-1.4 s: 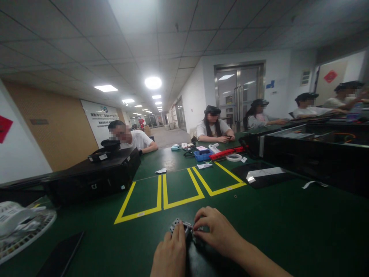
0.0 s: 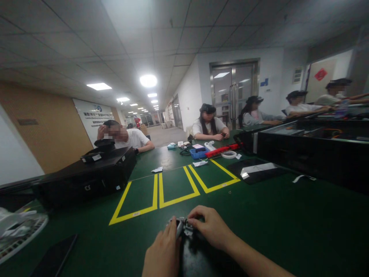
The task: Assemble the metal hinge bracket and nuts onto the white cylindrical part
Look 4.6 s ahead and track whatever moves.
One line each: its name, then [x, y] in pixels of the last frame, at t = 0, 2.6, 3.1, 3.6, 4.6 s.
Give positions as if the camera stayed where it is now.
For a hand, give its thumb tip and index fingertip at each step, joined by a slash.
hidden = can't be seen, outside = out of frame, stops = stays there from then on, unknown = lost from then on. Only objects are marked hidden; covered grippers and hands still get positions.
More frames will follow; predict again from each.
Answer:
white cylindrical part with black side: [178, 231] [175, 238] [179, 238] [179, 236] [180, 233]
metal hinge bracket: hidden [179, 207] [181, 211] [184, 216] [185, 217]
pile of metal nuts and washers: [186, 229] hidden [186, 212] stops
left hand: [174, 239]/[176, 220] [185, 223]/[173, 211] [185, 229]/[177, 214] unknown
right hand: [190, 220]/[187, 221] [209, 205]/[205, 206] [206, 215]/[205, 217] [189, 221]/[187, 223] [188, 218]/[185, 217]

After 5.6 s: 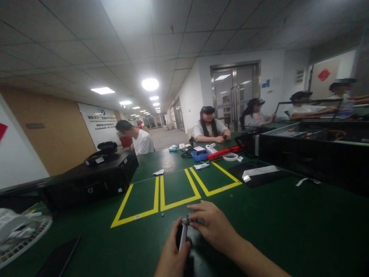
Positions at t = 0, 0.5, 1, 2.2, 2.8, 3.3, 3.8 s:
right hand: [193, 223]/[187, 221] [193, 226]/[187, 223] [189, 223]/[185, 222] [189, 221]/[183, 226] [191, 222]/[183, 228] [192, 222]/[185, 224] [190, 224]/[187, 224]

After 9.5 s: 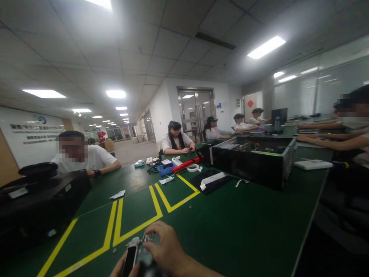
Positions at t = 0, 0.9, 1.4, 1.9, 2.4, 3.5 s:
white cylindrical part with black side: hidden hidden [182, 214] [227, 202] [231, 203] [232, 199]
pile of metal nuts and washers: [146, 258] [143, 239] [186, 209] [233, 202] hidden [213, 204]
right hand: [145, 244]/[142, 239] [155, 235]/[151, 227] [193, 209]/[188, 204] [234, 197]/[233, 196] [235, 195]/[236, 200] [240, 202]/[232, 194]

